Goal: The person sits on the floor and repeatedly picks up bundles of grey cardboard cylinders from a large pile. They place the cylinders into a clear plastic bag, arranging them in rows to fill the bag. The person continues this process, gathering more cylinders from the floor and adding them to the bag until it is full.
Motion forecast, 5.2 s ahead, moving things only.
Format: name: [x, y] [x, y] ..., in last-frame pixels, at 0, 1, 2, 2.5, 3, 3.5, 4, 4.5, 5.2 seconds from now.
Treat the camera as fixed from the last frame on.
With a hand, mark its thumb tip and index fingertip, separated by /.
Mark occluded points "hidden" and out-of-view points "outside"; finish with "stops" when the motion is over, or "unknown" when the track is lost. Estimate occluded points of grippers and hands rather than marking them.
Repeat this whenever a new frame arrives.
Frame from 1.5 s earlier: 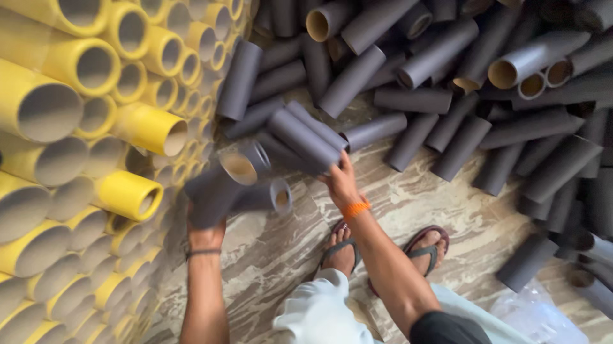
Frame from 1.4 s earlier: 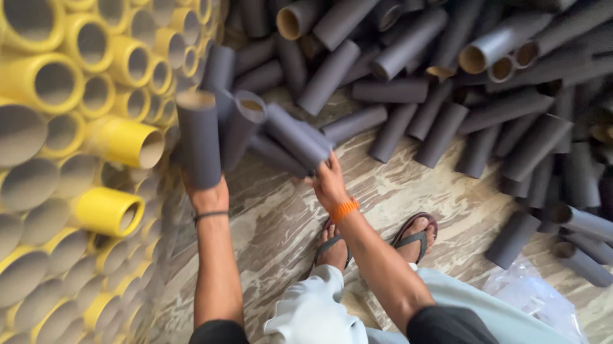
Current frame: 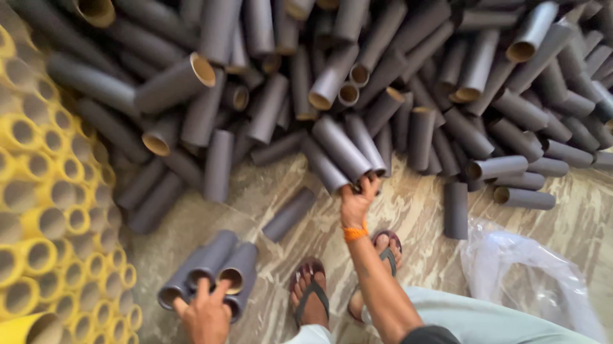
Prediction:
clear plastic bag: [527, 277] [527, 277] [527, 277] [494, 320] [472, 319] outside [538, 342] [537, 341] [521, 318]
bundle of grey cardboard tubes: [213, 272] [360, 199] [433, 272] stops
bundle of grey cardboard tubes: [343, 153] [561, 319] [459, 334] [459, 334] [459, 334] [459, 334] [457, 326] [468, 338] [472, 326]
left hand: [223, 302]/[225, 281] [405, 229]/[426, 217] [471, 266]/[475, 250] [468, 261]/[466, 241] [425, 269]/[437, 246] [493, 283]/[489, 254] [484, 276]/[484, 253] [487, 274]/[488, 250] [435, 259]/[445, 234]
right hand: [348, 184]/[357, 173] outside outside outside outside outside outside [464, 325]/[499, 333] [476, 339]/[486, 330]

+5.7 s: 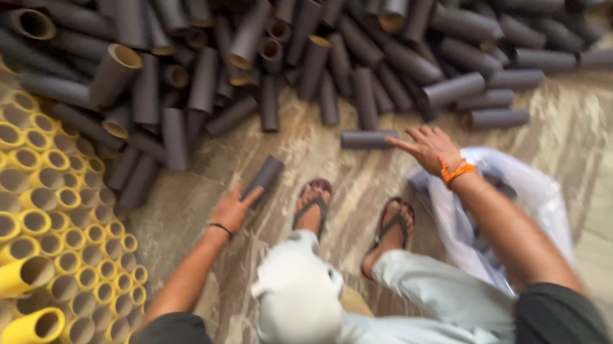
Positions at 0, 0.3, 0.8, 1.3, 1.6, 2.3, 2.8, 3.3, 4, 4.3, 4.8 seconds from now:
clear plastic bag: [498, 215] [498, 215] [498, 215] [498, 215] [498, 215] [498, 215] [498, 215] [498, 215] [498, 215] [498, 215] [491, 241]
bundle of grey cardboard tubes: [501, 261] [518, 265] [518, 265] [518, 265] [518, 265] [518, 265] [518, 265] [518, 265] hidden hidden hidden
bundle of grey cardboard tubes: [262, 182] [278, 187] [272, 38] [279, 114] [279, 161] [319, 81] [301, 66] [314, 102] outside outside outside
bundle of grey cardboard tubes: [370, 140] [372, 162] [400, 108] [354, 74] [413, 118] [360, 95] [391, 102] [380, 129] [610, 287] [605, 281] outside
left hand: [241, 207]/[263, 184] [263, 200]/[262, 182] [253, 61]/[251, 45] [269, 142]/[274, 136] [267, 187]/[272, 180] [298, 114]/[297, 107] [288, 100]/[294, 104] [318, 137]/[321, 138] [518, 220]/[534, 219] [462, 254]/[488, 249] [508, 175]/[470, 161]
right hand: [417, 151]/[387, 139] [406, 175]/[384, 161] [380, 134]/[378, 137] [367, 100]/[353, 96] [422, 147]/[415, 139] [346, 124]/[353, 123] [406, 146]/[410, 134] [371, 158]/[362, 152] [533, 297]/[546, 294] [456, 273]/[478, 267] [551, 291]/[542, 290]

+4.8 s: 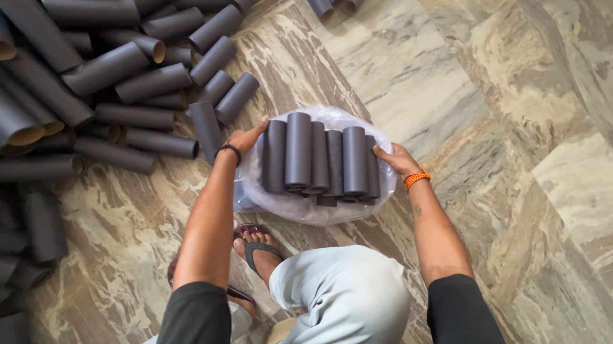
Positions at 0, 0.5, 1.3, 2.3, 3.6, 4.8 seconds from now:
clear plastic bag: [316, 167] [310, 168] [303, 160] [285, 166] [231, 169] [231, 169]
left hand: [265, 124]/[241, 137] [251, 192]/[237, 173] [160, 143]/[161, 133] [174, 153]/[175, 136] outside outside
right hand: [375, 148]/[375, 148] [378, 197]/[387, 187] [451, 164]/[452, 154] [282, 190]/[261, 167] outside outside

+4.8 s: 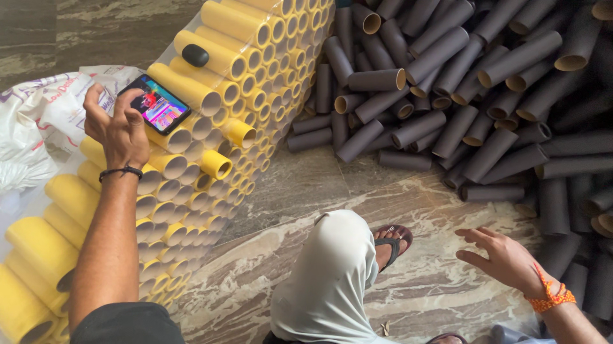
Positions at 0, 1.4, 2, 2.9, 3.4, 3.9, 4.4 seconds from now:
bundle of grey cardboard tubes: hidden [434, 116] [368, 200] [403, 150] [359, 159] [355, 176] [324, 75]
bundle of grey cardboard tubes: hidden [538, 132] [470, 224] [468, 231] [528, 245] [510, 195] [459, 203]
left hand: [132, 109]/[140, 94] [408, 134]/[441, 110] [352, 209]/[353, 199] [384, 146]/[387, 132] [337, 147]/[341, 145] [326, 167]/[332, 167] [292, 98]/[293, 91]
right hand: [455, 255]/[455, 230] [499, 138]/[535, 123] [471, 247]/[494, 222] [480, 252]/[466, 244] [521, 258]/[510, 244] [484, 218]/[509, 219] [465, 235]/[478, 232]

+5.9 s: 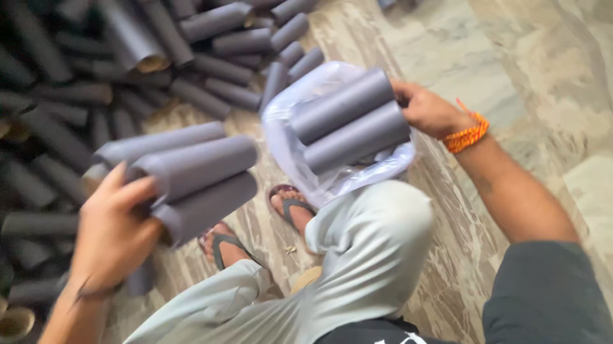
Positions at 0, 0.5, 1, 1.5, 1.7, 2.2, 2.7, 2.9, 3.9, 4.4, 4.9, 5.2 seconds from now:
clear plastic bag: [337, 139] [337, 139] [337, 139] [348, 142] [355, 131] [340, 149] [371, 131] [367, 121] [352, 121] [348, 135] [347, 109] [344, 118]
bundle of grey cardboard tubes: [182, 180] [347, 77] [355, 77] [355, 77] [355, 77] [355, 77] [355, 77] [355, 77] [302, 116] [343, 114] stops
bundle of grey cardboard tubes: [350, 119] [424, 97] [370, 131] stops
left hand: [156, 217]/[162, 189] [342, 123]/[343, 111] [325, 166]/[317, 153] [310, 64]/[292, 85] [318, 73]/[304, 69] [284, 149]/[270, 130] [288, 107]/[284, 91] [260, 104]/[258, 94] [277, 95]/[276, 84] [295, 106]/[290, 100] [223, 65]/[217, 53] [236, 79]/[225, 56]
right hand: [383, 117]/[367, 97] [425, 128]/[440, 110] [397, 175]/[399, 164] [427, 100]/[416, 114] [423, 99]/[422, 107] [400, 183]/[396, 182] [466, 171]/[466, 166] [488, 145]/[484, 145] [299, 97]/[299, 77] [411, 134]/[410, 119] [488, 117]/[488, 100] [489, 123]/[513, 104]

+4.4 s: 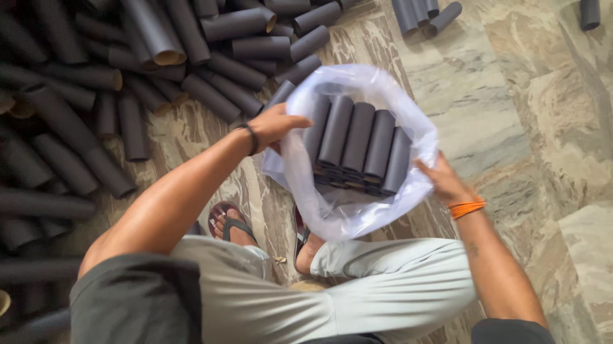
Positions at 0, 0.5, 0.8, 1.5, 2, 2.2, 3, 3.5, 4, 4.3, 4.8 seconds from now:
clear plastic bag: [356, 153] [359, 127] [355, 135] [356, 159] [372, 150] [366, 159] [363, 150] [375, 156] [332, 125] stops
bundle of grey cardboard tubes: [381, 148] [381, 148] [381, 148] [376, 164] [388, 153] [379, 161] [399, 144] [400, 145] [400, 145] hidden hidden
grey cardboard tube: [193, 229] [193, 229] [193, 229] [193, 229] [193, 229] [193, 229] [193, 229] [193, 229] [193, 229] [207, 261] outside
left hand: [309, 121]/[304, 112] [243, 70]/[238, 56] [253, 85]/[246, 60] [407, 183]/[411, 176] [429, 176]/[432, 161] [421, 179]/[420, 165] [421, 183]/[432, 173] [334, 150]/[332, 134] [154, 297]/[124, 289] [92, 295]/[33, 336] [137, 338]/[136, 328]
right hand: [420, 163]/[421, 147] [501, 158]/[503, 141] [501, 164]/[528, 149] [464, 183]/[471, 163] [483, 170]/[487, 152] [487, 170]/[490, 156] [501, 153]/[508, 137] [427, 132]/[439, 108] [214, 197]/[181, 213] [227, 242]/[199, 245] outside

